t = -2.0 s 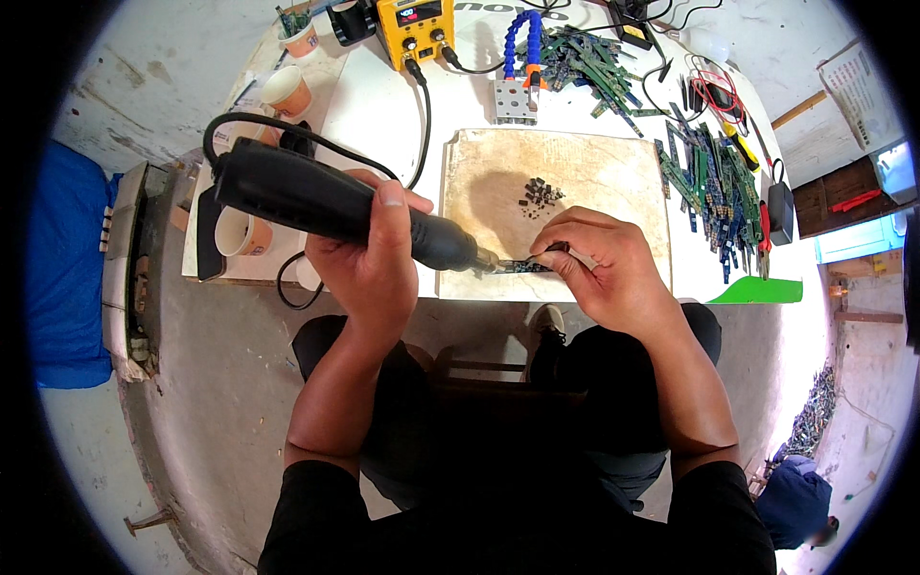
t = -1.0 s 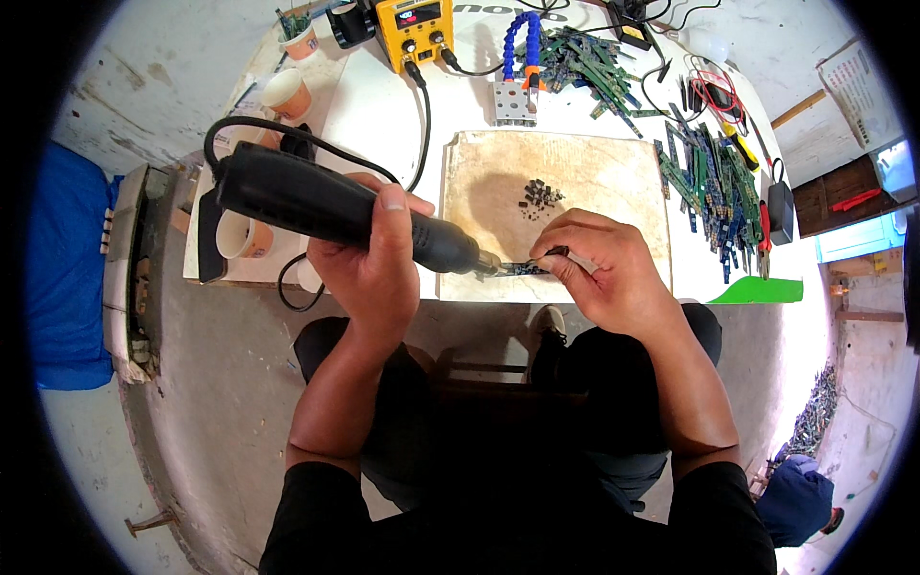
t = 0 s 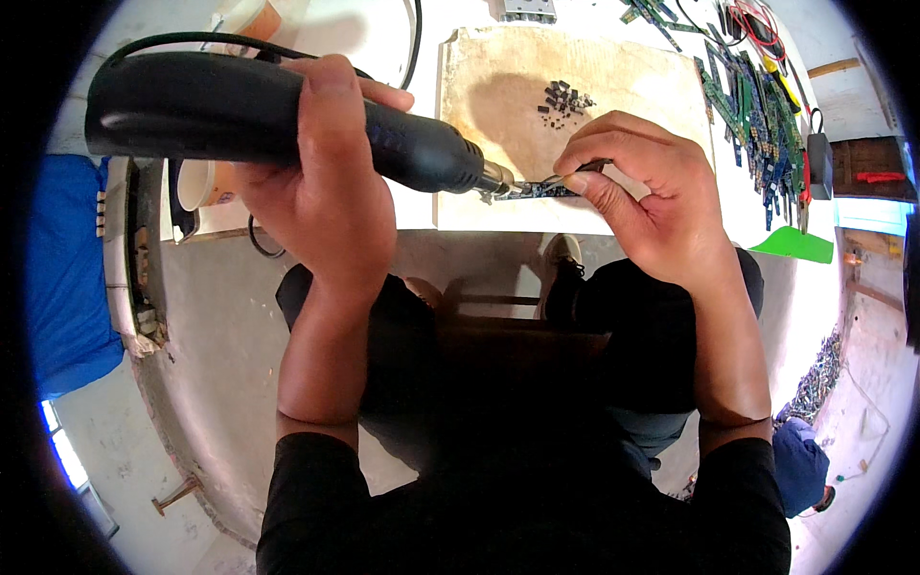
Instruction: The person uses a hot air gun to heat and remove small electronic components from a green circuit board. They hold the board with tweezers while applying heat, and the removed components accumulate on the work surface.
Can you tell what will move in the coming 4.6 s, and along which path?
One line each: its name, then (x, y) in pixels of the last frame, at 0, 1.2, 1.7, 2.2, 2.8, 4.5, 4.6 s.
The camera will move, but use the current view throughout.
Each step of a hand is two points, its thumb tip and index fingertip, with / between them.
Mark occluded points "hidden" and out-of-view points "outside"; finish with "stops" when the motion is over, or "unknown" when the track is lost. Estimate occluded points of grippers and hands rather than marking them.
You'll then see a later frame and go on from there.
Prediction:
black hot air gun: (285, 118) (295, 121) (299, 119) (333, 118) (350, 123) stops
black curved tweezers: (574, 172) (587, 103) (599, 90) (630, 184) stops
dark blue circuit board strip: (538, 191) (538, 191) (538, 191) (560, 189) stops
left hand: (333, 70)/(331, 65) (339, 75)/(350, 71) (340, 74)/(353, 71) (392, 78)/(408, 85) (404, 83)/(413, 85) stops
right hand: (586, 177)/(577, 172) (594, 109)/(589, 96) (600, 98)/(595, 86) (639, 188)/(640, 178) (633, 187)/(632, 179) stops

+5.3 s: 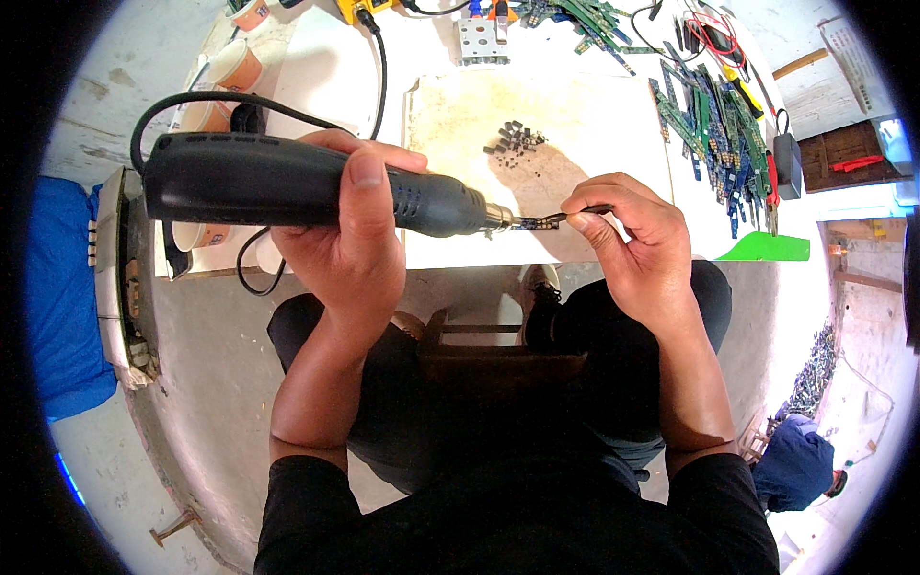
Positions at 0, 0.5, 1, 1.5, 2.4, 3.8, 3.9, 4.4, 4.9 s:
black hot air gun: (322, 185) (321, 184) (317, 187) (319, 185) (320, 184) (336, 190) (337, 188) (355, 190) (359, 190)
black curved tweezers: (572, 213) (574, 213) (573, 212) (572, 213) (573, 213) (605, 207) (603, 208) (597, 212) (596, 212)
left hand: (364, 152)/(372, 148) (362, 150)/(376, 150) (358, 147)/(373, 149) (364, 153)/(368, 145) (361, 154)/(369, 146) (377, 155)/(367, 141) (379, 156)/(369, 141) (403, 166)/(383, 141) (413, 172)/(390, 143)
right hand: (579, 217)/(576, 209) (579, 218)/(577, 211) (579, 217)/(578, 208) (577, 216)/(577, 209) (576, 216)/(576, 209) (610, 209)/(612, 201) (609, 212)/(611, 203) (602, 216)/(605, 210) (602, 215)/(603, 211)

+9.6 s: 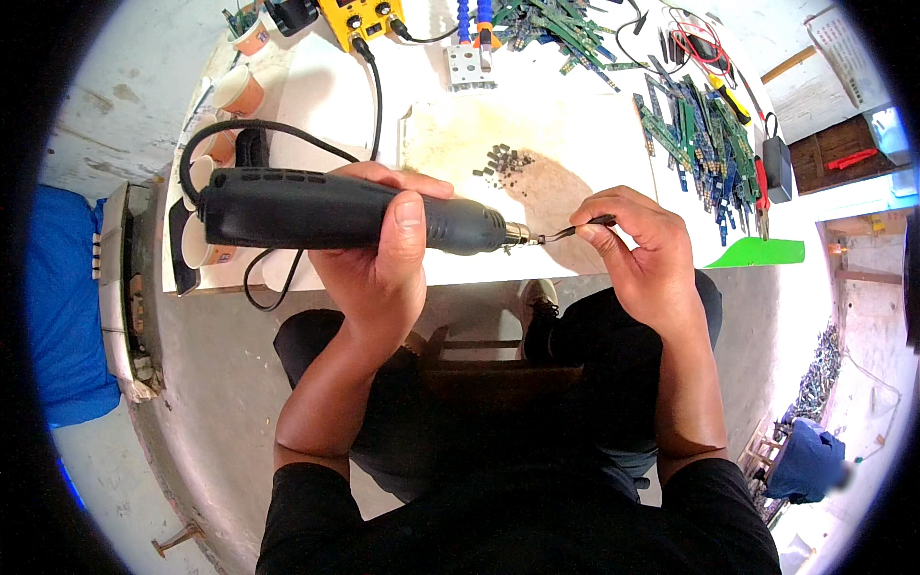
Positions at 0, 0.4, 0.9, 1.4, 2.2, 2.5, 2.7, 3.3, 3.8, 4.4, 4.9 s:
black hot air gun: (362, 214) (363, 211) (363, 212) (361, 213) (361, 213) (361, 211) (359, 213) (319, 205) (287, 206) (284, 208) (271, 212)
black curved tweezers: (579, 227) (579, 226) (580, 225) (581, 225) (580, 224) (581, 224) (581, 223) (566, 163) (558, 223) (543, 227) (529, 236)
dark blue circuit board strip: (533, 240) (533, 240) (533, 240) (533, 240) (533, 240) (533, 240) (533, 240) (533, 240) (490, 240) stops
left hand: (412, 201)/(389, 173) (413, 197)/(387, 172) (412, 199)/(388, 172) (408, 198)/(385, 173) (412, 199)/(387, 174) (411, 199)/(388, 173) (407, 198)/(385, 171) (329, 178)/(336, 167) (304, 172)/(319, 167) (303, 172)/(316, 167) (284, 175)/(300, 167)
right hand: (589, 227)/(585, 219) (588, 226)/(584, 218) (588, 226)/(584, 218) (589, 227)/(585, 219) (588, 226)/(586, 219) (588, 224)/(585, 217) (589, 223)/(586, 217) (576, 167)/(575, 157) (562, 230)/(560, 220) (546, 235)/(543, 227) (528, 242)/(525, 234)

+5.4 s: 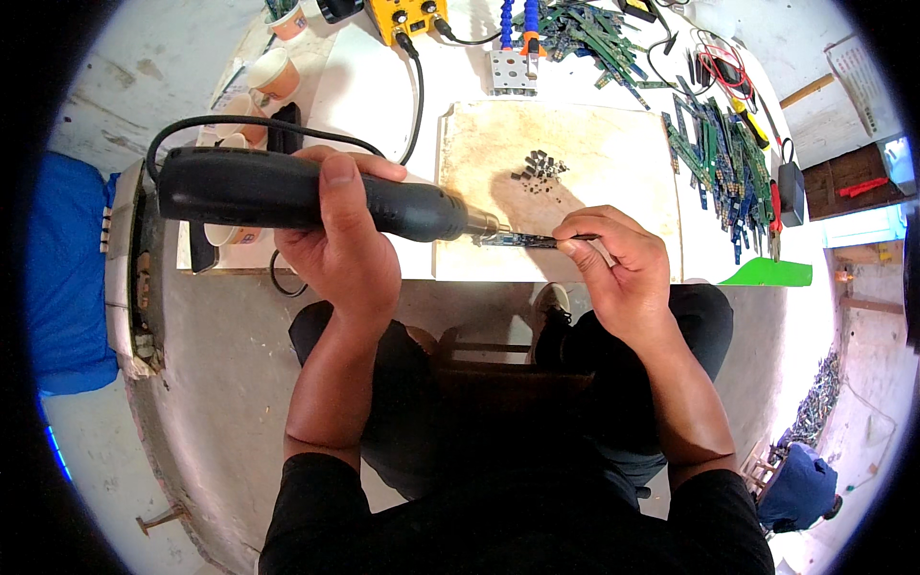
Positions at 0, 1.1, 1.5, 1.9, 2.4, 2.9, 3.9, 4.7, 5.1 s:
black curved tweezers: (563, 240) (664, 132) (637, 209) (666, 154) (732, 146) (694, 152) hidden (618, 212) (646, 194)
dark blue circuit board strip: (526, 240) (601, 195) (601, 195) hidden hidden hidden hidden hidden hidden
green circuit board strip: hidden hidden hidden hidden hidden (683, 152) (550, 226) (529, 233) (537, 232)
right hand: (568, 244)/(563, 235) (674, 133)/(671, 128) (645, 203)/(641, 200) (677, 154)/(675, 149) (739, 146)/(738, 149) (696, 166)/(698, 158) (591, 246)/(593, 244) (589, 250)/(586, 240) (636, 214)/(629, 185)

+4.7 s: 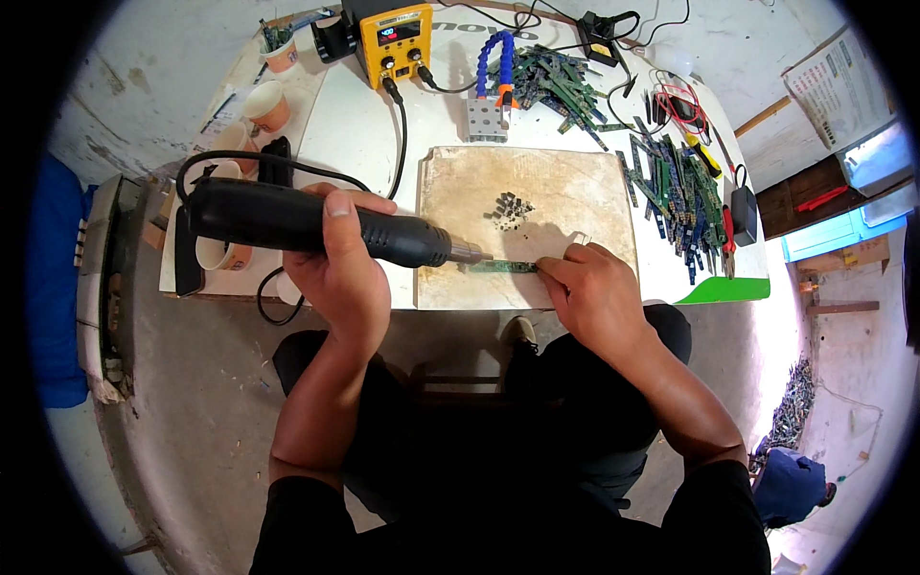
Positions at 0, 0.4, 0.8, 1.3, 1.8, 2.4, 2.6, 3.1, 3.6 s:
black curved tweezers: (579, 244) (603, 228) (568, 198) (539, 225) (542, 219) (544, 223) (540, 227) stops
left hand: (335, 196)/(344, 190) (338, 194)/(347, 191) (355, 194)/(364, 201) (349, 189)/(352, 189) (355, 194)/(352, 190) (367, 196)/(370, 198) (360, 194)/(363, 196) (368, 195)/(368, 192) (360, 193)/(360, 192)
right hand: (554, 280)/(551, 271) (594, 245)/(588, 221) (571, 201)/(558, 186) (549, 225)/(545, 214) (553, 222)/(551, 204) (546, 232)/(544, 215) stops

